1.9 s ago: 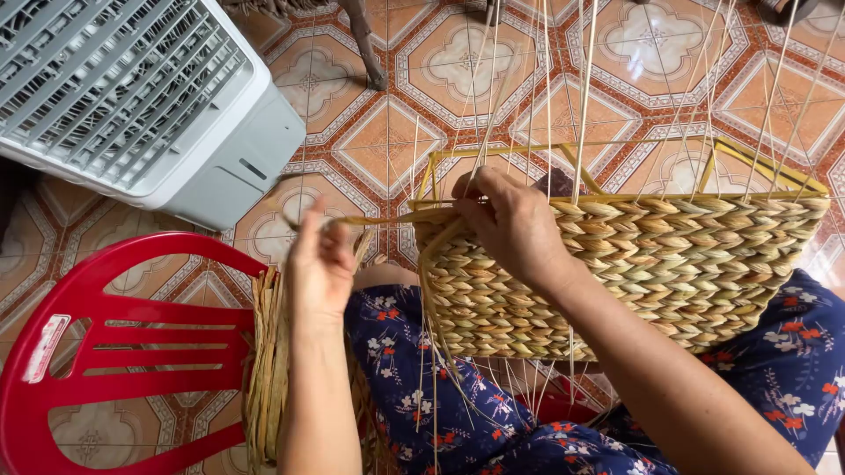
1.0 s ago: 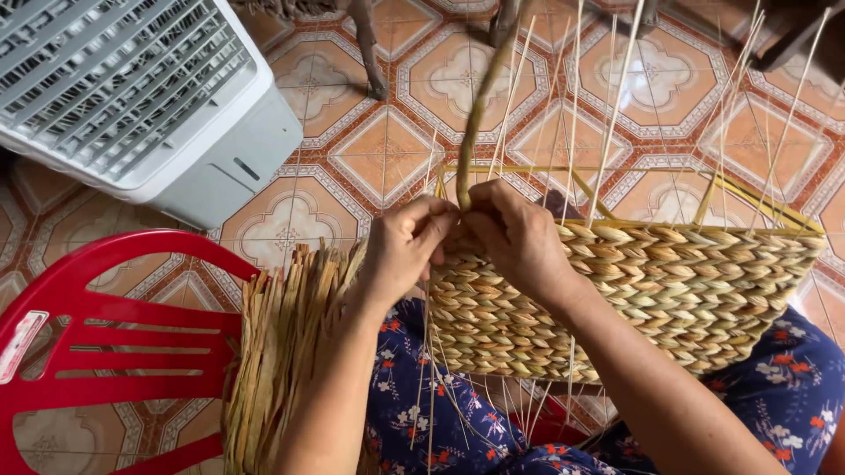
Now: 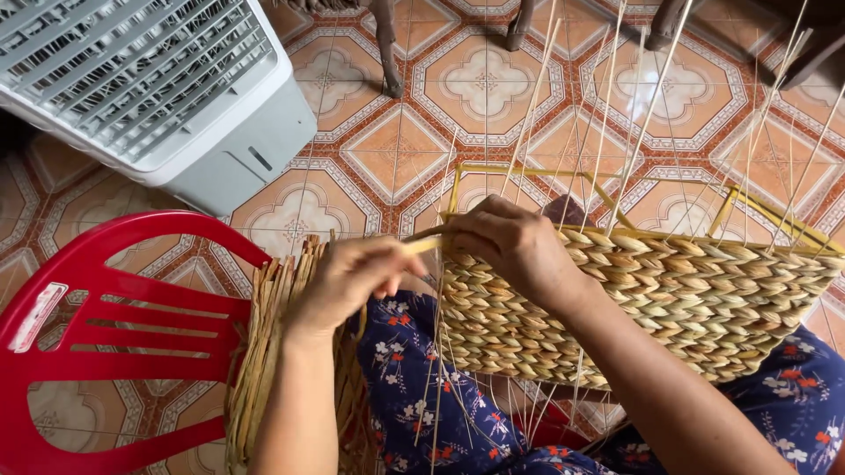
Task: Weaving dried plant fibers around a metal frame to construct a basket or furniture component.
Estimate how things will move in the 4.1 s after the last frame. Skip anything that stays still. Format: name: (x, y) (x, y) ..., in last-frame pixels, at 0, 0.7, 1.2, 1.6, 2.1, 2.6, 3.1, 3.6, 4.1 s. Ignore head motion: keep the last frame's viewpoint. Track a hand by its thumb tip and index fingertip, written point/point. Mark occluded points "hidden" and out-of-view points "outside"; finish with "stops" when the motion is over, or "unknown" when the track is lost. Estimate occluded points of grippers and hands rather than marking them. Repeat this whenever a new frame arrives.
dried plant fiber strand: (422, 244) (376, 254) (401, 266) (468, 288) (456, 287) (475, 275) (409, 215) (382, 199) (360, 186)
left hand: (417, 266)/(424, 265) (437, 229)/(452, 229) (453, 227)/(459, 219) (444, 231)/(445, 230) (433, 223)/(434, 226) (413, 217)/(421, 219) (375, 200)/(389, 214) (321, 180)/(328, 177) (293, 164)/(300, 156)
right hand: (454, 242)/(449, 226) (479, 241)/(463, 214) (487, 246)/(466, 221) (568, 296)/(549, 292) (569, 316)/(554, 309) (575, 312)/(558, 308) (573, 313)/(558, 310) (572, 308)/(556, 305) (585, 310)/(566, 302)

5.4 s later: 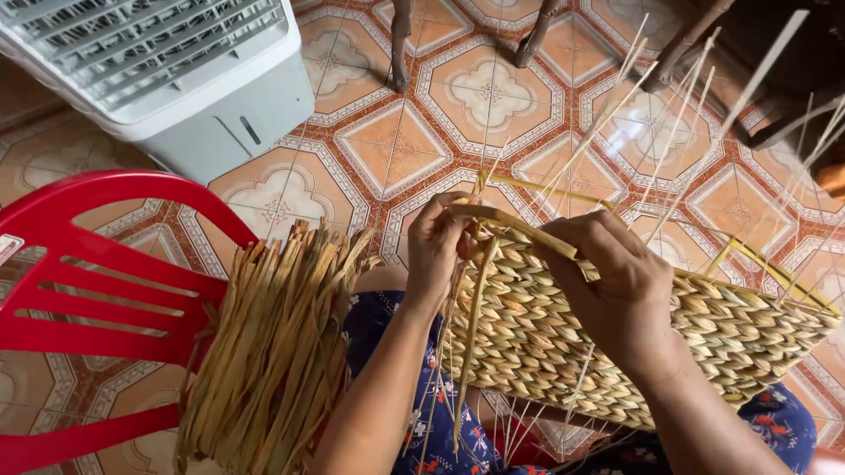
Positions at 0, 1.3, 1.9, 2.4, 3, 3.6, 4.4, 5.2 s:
woven basket on yellow metal frame: (621, 330) (616, 312) (618, 313) (628, 325) (630, 328) (634, 333) (644, 337) (641, 341)
dried plant fiber strand: (515, 224) (405, 263) (390, 277) (409, 290) (472, 233) (502, 240) hidden hidden
dried plant fiber strand: (473, 323) (473, 323) (473, 323) (473, 323) (473, 323) (473, 323) (490, 262) (504, 225)
left hand: (463, 208)/(475, 199) (462, 213)/(469, 209) (462, 214)/(470, 212) (465, 220)/(471, 215) (462, 222)/(473, 218) (478, 233)/(479, 226) (500, 282)/(481, 230) (501, 231)/(518, 225)
right hand: (544, 247)/(549, 236) (509, 180)/(498, 166) (496, 216)/(491, 228) (550, 186)/(550, 187) (534, 224)/(522, 229) (553, 244)/(549, 247) (536, 248)/(529, 250) (536, 217)/(528, 216)

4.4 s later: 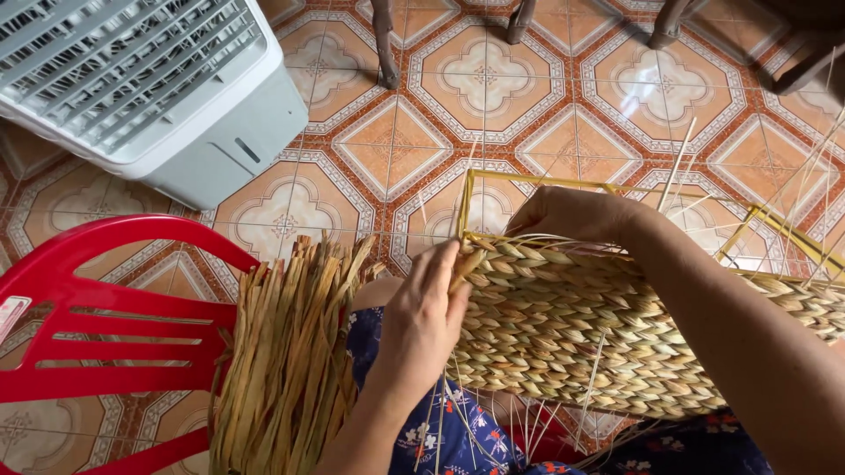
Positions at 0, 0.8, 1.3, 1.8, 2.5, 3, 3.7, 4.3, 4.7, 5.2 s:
woven basket on yellow metal frame: (631, 327) (632, 328) (631, 328) (640, 329) (635, 321) (638, 322) (646, 320) (649, 328) stops
dried plant fiber strand: (465, 268) (481, 225) (482, 218) (503, 181) (497, 183) (497, 191) (477, 243) (537, 222) (516, 268) hidden
left hand: (476, 288)/(447, 239) (475, 232)/(493, 222) (467, 224)/(470, 214) (489, 241)/(477, 231) (484, 243)/(475, 238) (491, 245)/(472, 234) (437, 250)/(436, 248) (466, 223)/(491, 211) (503, 261)/(491, 243) (488, 240)/(482, 244)
right hand: (512, 245)/(507, 247) (508, 214)/(502, 213) (498, 223)/(500, 209) (527, 135)/(523, 139) (496, 209)/(487, 206) (496, 239)/(483, 226) (517, 220)/(517, 177) (510, 272)/(501, 261) (527, 285)/(543, 267) (510, 275)/(513, 246)

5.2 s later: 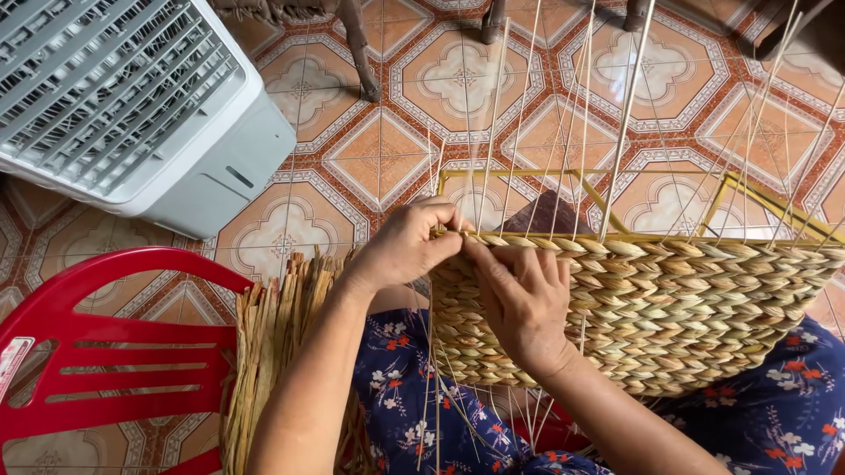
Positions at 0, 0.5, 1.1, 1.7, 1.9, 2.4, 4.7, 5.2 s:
woven basket on yellow metal frame: (614, 307) (618, 307) (623, 305) (617, 304) (622, 307) (599, 289) (588, 278) (609, 277)
thin pale binding strip: (582, 336) (582, 336) (582, 336) (582, 336) (582, 336) (582, 336) (551, 316) (535, 315)
left hand: (459, 235)/(453, 239) (459, 225)/(475, 224) (421, 141)/(419, 140) (471, 229)/(477, 227) (493, 224)/(502, 217) (415, 250)/(427, 239) (546, 328)/(546, 335) (543, 295)/(545, 306)
right hand: (480, 267)/(476, 238) (476, 280)/(474, 233) (612, 286)/(603, 271) (609, 302)/(601, 298) (617, 306)/(607, 300) (785, 306)/(768, 287) unknown

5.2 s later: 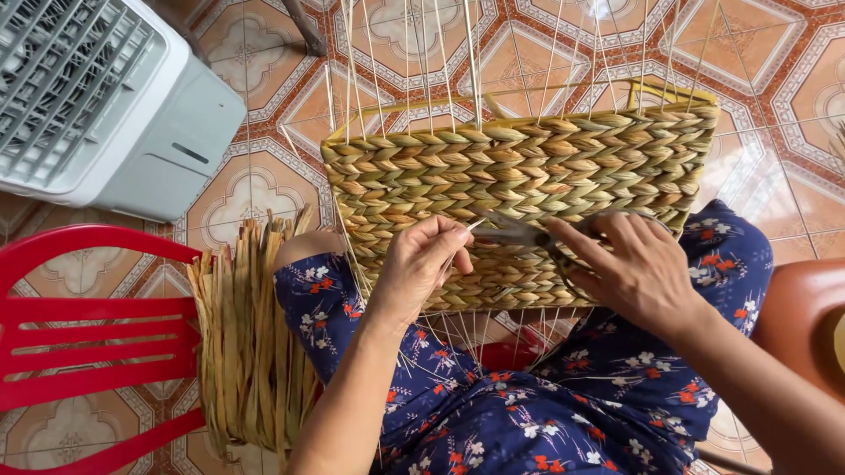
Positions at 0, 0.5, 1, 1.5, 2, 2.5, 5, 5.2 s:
woven basket on yellow metal frame: (515, 211) (515, 211) (515, 211) (515, 211) (515, 211) (515, 211) (498, 235) (501, 240)
metal scissors: (544, 239) (551, 233) (601, 276) (558, 267) (585, 300) (570, 313) (837, 364) (839, 389)
thin pale binding strip: (507, 280) (511, 266) (515, 252) (451, 240) hidden hidden hidden hidden
left hand: (462, 231)/(468, 242) (440, 203)/(449, 209) (515, 253)/(511, 245) (503, 244)/(499, 244) (501, 293)/(493, 284) (511, 299)/(506, 299) (513, 133)/(503, 134) (454, 158)/(431, 122)
right hand: (572, 270)/(557, 218) (575, 265)/(563, 216) (622, 312)/(610, 256) (583, 301)/(568, 254) (615, 335)/(586, 281) (596, 345)/(574, 293) (786, 378)/(812, 364) (747, 359)/(766, 330)

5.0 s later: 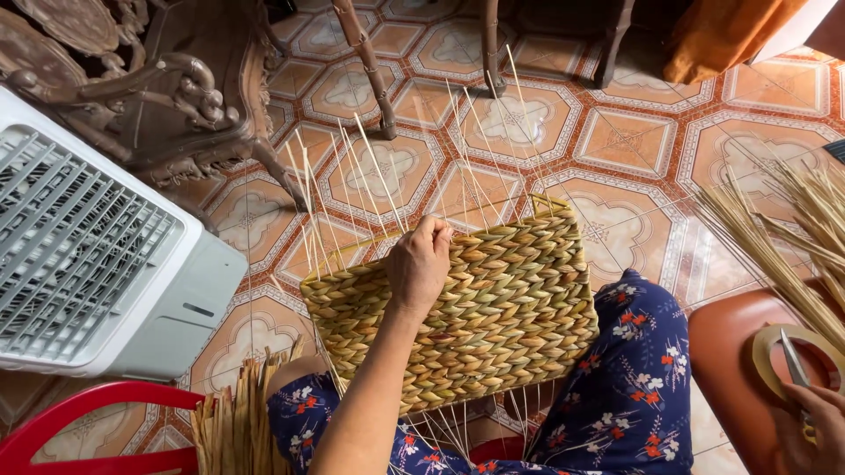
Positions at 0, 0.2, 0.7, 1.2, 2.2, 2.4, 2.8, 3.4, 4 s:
woven basket on yellow metal frame: (456, 314) (452, 318) (449, 268) (446, 237) (457, 224) (455, 227) (455, 195) (372, 221) (388, 214)
metal scissors: (800, 383) (803, 407) (803, 407) hidden hidden hidden hidden hidden hidden
left hand: (450, 229)/(443, 230) (400, 258)/(377, 234) (331, 313)/(338, 321) (336, 289)/(340, 283) (318, 280)/(305, 269) (341, 265)/(341, 255) (327, 225)/(319, 210) (344, 145)/(326, 118) (232, 361)/(247, 342)
right hand: (766, 406)/(781, 388) (707, 392)/(712, 360) (567, 242)/(562, 238) (546, 199)/(544, 203) (554, 197)/(552, 199) (560, 199)/(557, 201) (580, 192)/(571, 195) (368, 185)/(362, 120) (415, 112)/(427, 98)

